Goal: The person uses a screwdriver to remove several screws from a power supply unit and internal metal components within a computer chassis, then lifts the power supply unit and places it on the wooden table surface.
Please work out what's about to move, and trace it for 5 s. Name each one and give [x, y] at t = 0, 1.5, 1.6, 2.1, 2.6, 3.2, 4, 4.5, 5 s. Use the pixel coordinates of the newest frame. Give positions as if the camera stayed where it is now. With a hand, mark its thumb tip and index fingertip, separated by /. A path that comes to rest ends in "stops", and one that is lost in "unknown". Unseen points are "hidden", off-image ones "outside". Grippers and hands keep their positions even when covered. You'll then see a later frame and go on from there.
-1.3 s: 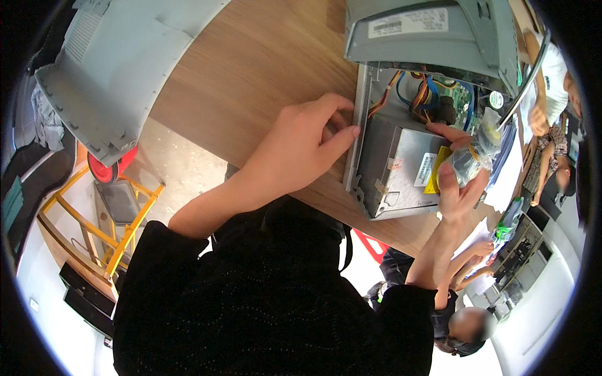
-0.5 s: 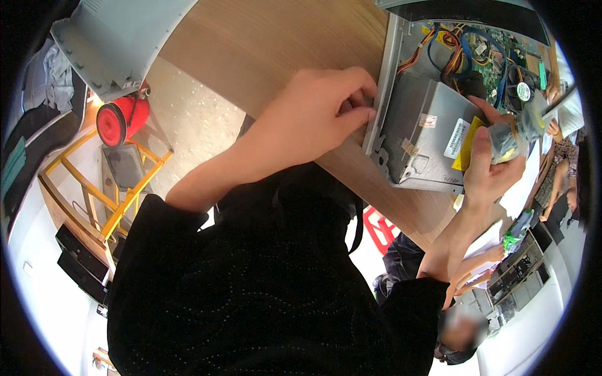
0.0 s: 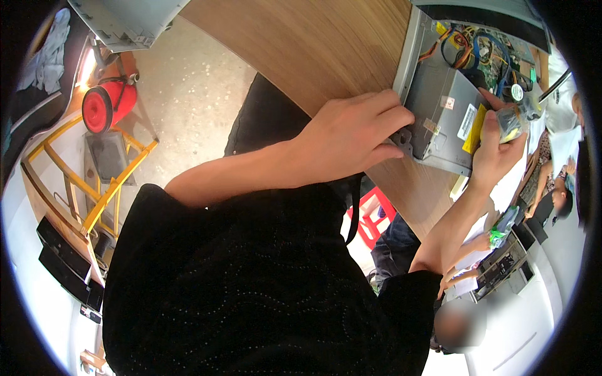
screwdriver with plastic-wrapped yellow and grey handle: [522, 113] [496, 166] [500, 164] [497, 157] [493, 160] [489, 147] [491, 139] [529, 233] [543, 246]
grey metal power supply unit with yellow label: [450, 120] [481, 151] [480, 151] [480, 143] [480, 139] [481, 125] [483, 126] [516, 168] [516, 168]
left hand: [393, 151]/[405, 124] [448, 63]/[450, 43] [448, 59]/[451, 41] [449, 61]/[442, 25] [419, 116]/[411, 56] [421, 97]/[410, 37] [424, 82]/[421, 25] [519, 171]/[554, 189] [487, 167]/[496, 165]
right hand: [492, 111]/[501, 103] [471, 166]/[485, 149] [471, 165]/[485, 147] [471, 161]/[482, 142] [464, 166]/[474, 150] [465, 164]/[472, 135] [471, 160]/[474, 133] [513, 253]/[534, 250] [550, 270]/[570, 250]

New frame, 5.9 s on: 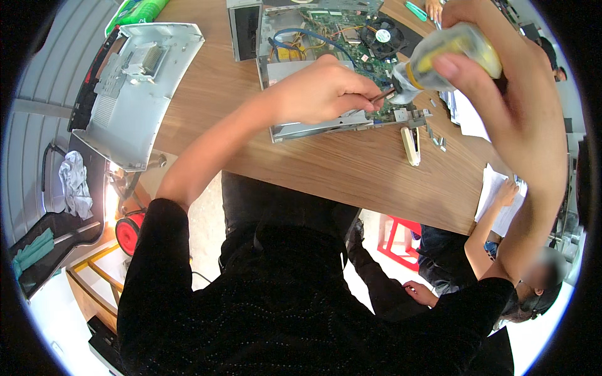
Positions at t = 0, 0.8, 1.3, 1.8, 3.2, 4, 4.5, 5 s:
screwdriver with plastic-wrapped yellow and grey handle: [421, 73] [435, 63] [431, 63] [432, 84] [435, 77] [464, 83] [416, 168] [401, 164]
grey metal power supply unit with yellow label: [306, 90] [306, 90] [306, 90] [306, 90] [306, 90] [306, 90] [306, 90] [318, 93]
left hand: [366, 109]/[374, 102] [374, 108]/[374, 101] [376, 113]/[372, 102] [373, 111]/[373, 103] [369, 112]/[371, 97] [318, 98]/[315, 89] [172, 54]/[175, 49] [267, 111]/[258, 85]
right hand: [433, 86]/[451, 42] [452, 73]/[450, 39] [454, 59]/[458, 29] [462, 75]/[470, 62] [460, 78]/[458, 40] [525, 87]/[522, 77] [457, 135]/[448, 117] [373, 121]/[359, 104]

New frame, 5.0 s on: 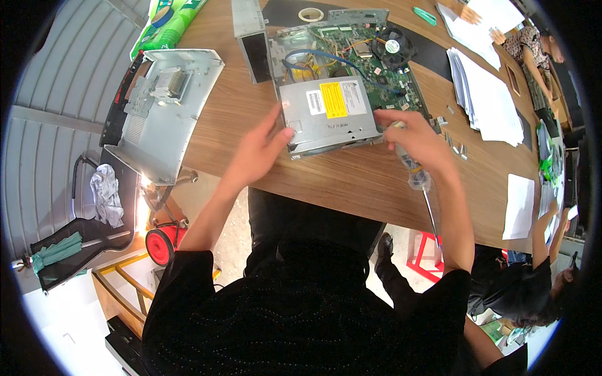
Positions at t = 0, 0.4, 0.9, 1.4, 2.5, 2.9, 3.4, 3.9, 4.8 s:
screwdriver with plastic-wrapped yellow and grey handle: [418, 176] [406, 179] [410, 179] [404, 177] [393, 198] [389, 198] [393, 199] [393, 204] [389, 197]
grey metal power supply unit with yellow label: [327, 111] [326, 108] [327, 104] [327, 100] [336, 109] [326, 113] [323, 112] [329, 101] [303, 84]
left hand: [286, 130]/[277, 105] [294, 131]/[281, 107] [293, 118]/[281, 97] [300, 134]/[282, 91] [330, 121]/[349, 89] [364, 117]/[360, 110] [358, 117]/[358, 104] [330, 108]/[345, 89] [282, 70]/[303, 50]
right hand: [388, 134]/[374, 118] [374, 135]/[365, 126] [375, 130]/[365, 120] [378, 126]/[365, 98] [381, 152]/[374, 127] [369, 146]/[373, 129] [375, 148]/[374, 130] [370, 150]/[368, 132] [375, 147]/[371, 128]

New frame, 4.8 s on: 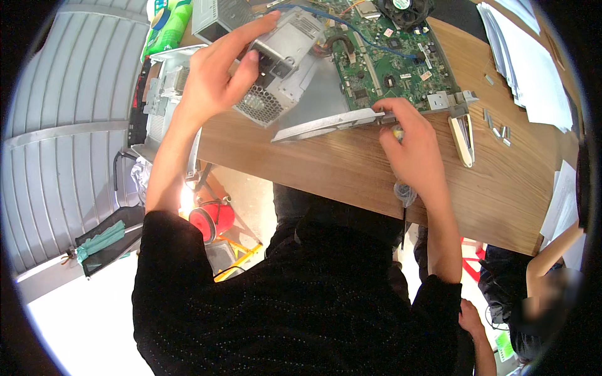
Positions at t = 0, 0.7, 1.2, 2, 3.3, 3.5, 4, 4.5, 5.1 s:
screwdriver with plastic-wrapped yellow and grey handle: [404, 192] [417, 204] [414, 199] [562, 135] [444, 76] [438, 70] [397, 70] [388, 80] [350, 109]
grey metal power supply unit with yellow label: [279, 68] [273, 77] [289, 60] [309, 66] [293, 57] [260, 56] stops
left hand: [253, 57]/[271, 30] [287, 27]/[295, 8] outside [294, 39]/[301, 2] [272, 79]/[280, 33] [272, 87]/[270, 42] [275, 98]/[273, 77] [293, 116]/[299, 92] [339, 101]/[355, 84]
right hand: [388, 129]/[381, 106] [399, 142]/[405, 121] [402, 145]/[393, 110] unknown

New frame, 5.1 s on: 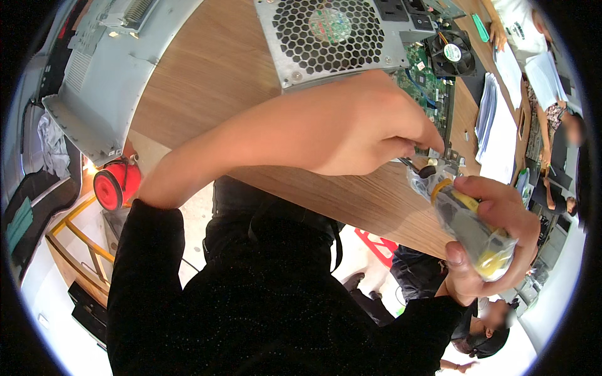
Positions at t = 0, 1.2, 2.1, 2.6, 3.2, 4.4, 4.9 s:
screwdriver with plastic-wrapped yellow and grey handle: [447, 196] [474, 158] [478, 162] [475, 162] [476, 157] [522, 236] [420, 223]
left hand: [409, 153]/[428, 143] [448, 169]/[459, 137] [454, 164]/[472, 131] [445, 166]/[453, 143] [444, 167]/[455, 138] [353, 131]/[360, 110] [105, 77]/[109, 63]
right hand: [425, 246]/[477, 206] [493, 195]/[511, 136] [493, 203]/[519, 126] [500, 211]/[502, 163] [494, 182]/[504, 140] [541, 293]/[563, 269] [453, 226]/[449, 216]

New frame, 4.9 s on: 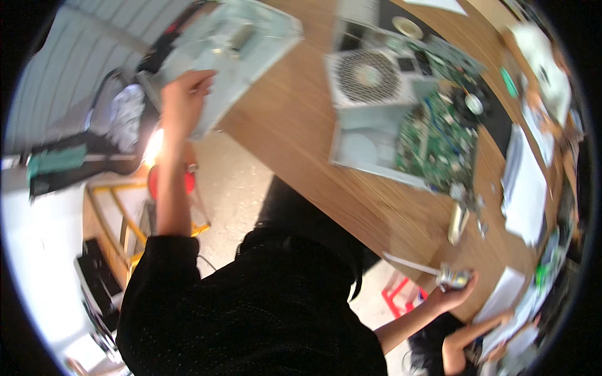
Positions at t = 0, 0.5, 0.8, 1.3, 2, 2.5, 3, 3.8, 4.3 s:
screwdriver with plastic-wrapped yellow and grey handle: [444, 275] [439, 253] [431, 253] [430, 252] [427, 250] [429, 249] [431, 250] [457, 262] [462, 262]
grey metal power supply unit with yellow label: [378, 83] [378, 83] [378, 83] [374, 82] [372, 104] [380, 116] [385, 119] [389, 122] [390, 122]
left hand: [209, 79]/[214, 70] [265, 58]/[262, 55] [265, 49]/[260, 41] [339, 112]/[322, 40] [352, 148]/[315, 82] [351, 161]/[315, 86] [354, 167]/[324, 88] [359, 175]/[358, 149] [359, 170]/[360, 149]
right hand: [475, 280]/[473, 270] [469, 265]/[466, 257] [466, 267]/[463, 261] [465, 263]/[462, 257] [463, 258]/[460, 254] [464, 257]/[460, 252] [464, 257]/[460, 251] [491, 323]/[505, 307] [485, 334]/[509, 320]

